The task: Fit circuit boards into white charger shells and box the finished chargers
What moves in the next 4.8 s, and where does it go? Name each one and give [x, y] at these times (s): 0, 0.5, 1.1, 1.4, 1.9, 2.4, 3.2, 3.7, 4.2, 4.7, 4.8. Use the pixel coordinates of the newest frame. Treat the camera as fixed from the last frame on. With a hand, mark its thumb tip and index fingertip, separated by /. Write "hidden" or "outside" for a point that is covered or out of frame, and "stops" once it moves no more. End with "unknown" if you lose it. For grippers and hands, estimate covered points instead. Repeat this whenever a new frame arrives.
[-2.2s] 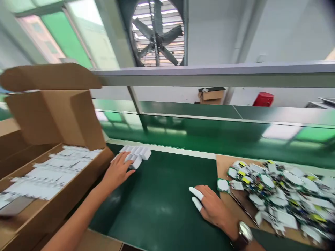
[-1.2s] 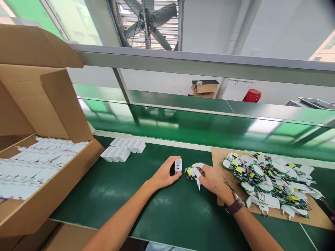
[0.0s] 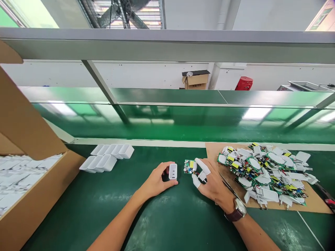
circuit board with white plug cap: [191, 167] [186, 172] [186, 173] [186, 173] [186, 175] [187, 171] stops
left hand: [176, 182]/[175, 163] [177, 177]/[182, 163] [177, 178]/[182, 165] [178, 178]/[182, 164] [179, 180]/[180, 166] [179, 178]/[180, 164] [180, 178]/[183, 165] stops
right hand: [198, 173]/[195, 159] [197, 183]/[189, 165] [196, 183]/[189, 167] [195, 181]/[188, 166] [188, 183]/[187, 173] [197, 180]/[190, 166] stops

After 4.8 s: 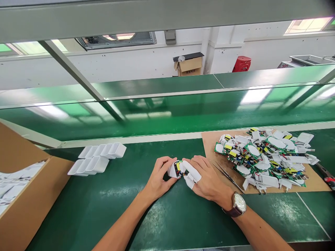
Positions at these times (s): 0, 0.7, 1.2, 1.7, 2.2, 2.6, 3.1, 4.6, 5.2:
white charger shell: [173, 170] [179, 170] [181, 171] [180, 172] [178, 171] [179, 171] [181, 171] [181, 167] [186, 169]
circuit board with white plug cap: [178, 167] [177, 167] [179, 168] [178, 169] [177, 170] [178, 170] hidden [180, 166] [185, 169]
left hand: [176, 173]/[177, 159] [172, 171]/[171, 153] [173, 174]/[162, 151] [172, 173]/[174, 163] [170, 171]/[172, 168] [170, 171]/[172, 169] [183, 185]/[175, 159] [179, 177]/[175, 162] [180, 175]/[182, 172]
right hand: [191, 175]/[181, 162] [184, 177]/[177, 166] [187, 176]/[177, 169] [187, 177]/[177, 170] [184, 177]/[177, 171] [185, 176]/[178, 170] [183, 168]/[178, 167] [187, 173]/[180, 166] [180, 179]/[183, 154]

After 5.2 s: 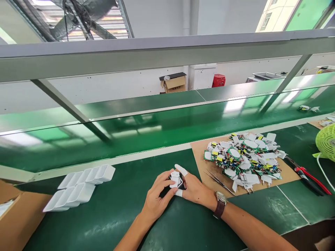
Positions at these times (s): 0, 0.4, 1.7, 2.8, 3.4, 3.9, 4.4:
white charger shell: [178, 181] [179, 182] [190, 154] stops
white charger shell: hidden hidden [112, 174] hidden [160, 181] [149, 177] [154, 181]
circuit board with white plug cap: hidden hidden hidden [222, 164] [177, 175] [172, 174] [175, 179]
left hand: [173, 187]/[175, 184] [178, 186]/[177, 182] [126, 173]/[122, 168] unknown
right hand: [173, 192]/[175, 166] [175, 193]/[174, 167] [180, 191]/[181, 191] [220, 171]/[216, 159] [183, 183]/[181, 181] [185, 178]/[168, 172] [174, 188]/[170, 180]

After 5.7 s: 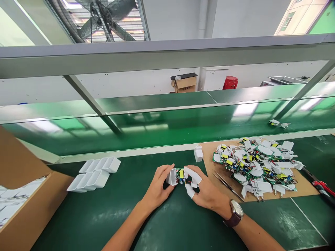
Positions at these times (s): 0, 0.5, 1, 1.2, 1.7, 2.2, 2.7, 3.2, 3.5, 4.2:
white charger shell: [172, 177] [172, 178] [173, 178] [173, 178] [174, 178] [180, 180] [178, 179] [180, 178] stops
left hand: [173, 181]/[174, 166] [174, 182]/[176, 168] [175, 181]/[177, 169] [175, 182]/[177, 169] [176, 182]/[178, 169] [177, 189]/[181, 172] [174, 184]/[171, 162] [177, 188]/[168, 163] [177, 184]/[178, 179] [175, 183]/[177, 181]
right hand: [191, 184]/[183, 169] [190, 185]/[181, 168] [190, 186]/[182, 169] [190, 186]/[182, 169] [190, 187]/[181, 170] [188, 183]/[180, 174] [184, 186]/[177, 177] [187, 184]/[176, 177] [186, 184]/[178, 176] [184, 187]/[179, 176]

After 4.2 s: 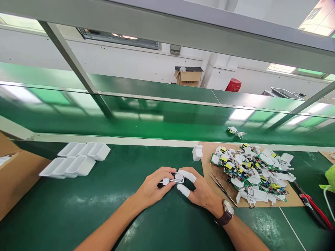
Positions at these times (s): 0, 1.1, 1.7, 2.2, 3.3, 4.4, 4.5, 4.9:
white charger shell: [178, 178] [175, 179] [181, 180] [179, 184] [180, 183] [193, 152] stops
circuit board with white plug cap: [178, 177] hidden [181, 181] [181, 185] [182, 182] hidden hidden hidden
circuit board with white plug cap: [232, 130] [232, 130] [232, 130] [232, 130] [232, 130] [232, 130] [232, 130] [200, 133]
left hand: [172, 182]/[174, 179] [171, 186]/[169, 163] [174, 181]/[177, 177] [176, 184]/[170, 184] [179, 190]/[184, 184] [196, 158]/[193, 153] [196, 153]/[192, 151] [185, 132]/[185, 129]
right hand: [180, 186]/[177, 175] [181, 175]/[174, 186] [178, 187]/[181, 166] [173, 205]/[178, 164] [175, 195]/[180, 162] [175, 192]/[176, 188] [175, 192]/[176, 189] [172, 193]/[175, 189]

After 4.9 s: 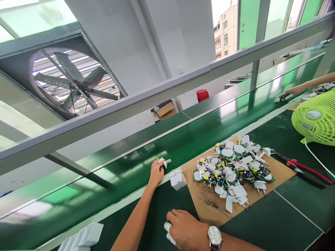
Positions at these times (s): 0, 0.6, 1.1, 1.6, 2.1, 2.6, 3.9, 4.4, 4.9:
circuit board with white plug cap: [162, 163] [142, 195] outside [141, 249] [138, 237] [133, 212] [128, 218] [125, 217] [123, 220]
white charger shell: hidden hidden [82, 238] [147, 215] [150, 212] [156, 225] [155, 221] [154, 220] [157, 222]
left hand: [164, 164]/[164, 161] [147, 185]/[154, 186] [89, 234]/[92, 226] [148, 220]/[147, 224] [154, 221]/[147, 200] [161, 234]/[157, 213] [160, 224]/[157, 205] [160, 223]/[155, 205] [161, 226]/[158, 207]
right hand: [170, 239]/[172, 232] [167, 214]/[162, 198] [167, 239]/[161, 220] [178, 236]/[163, 219] [179, 230]/[161, 217] [172, 212]/[164, 195] [172, 224]/[156, 208] [170, 223]/[155, 207] [164, 230]/[154, 213]

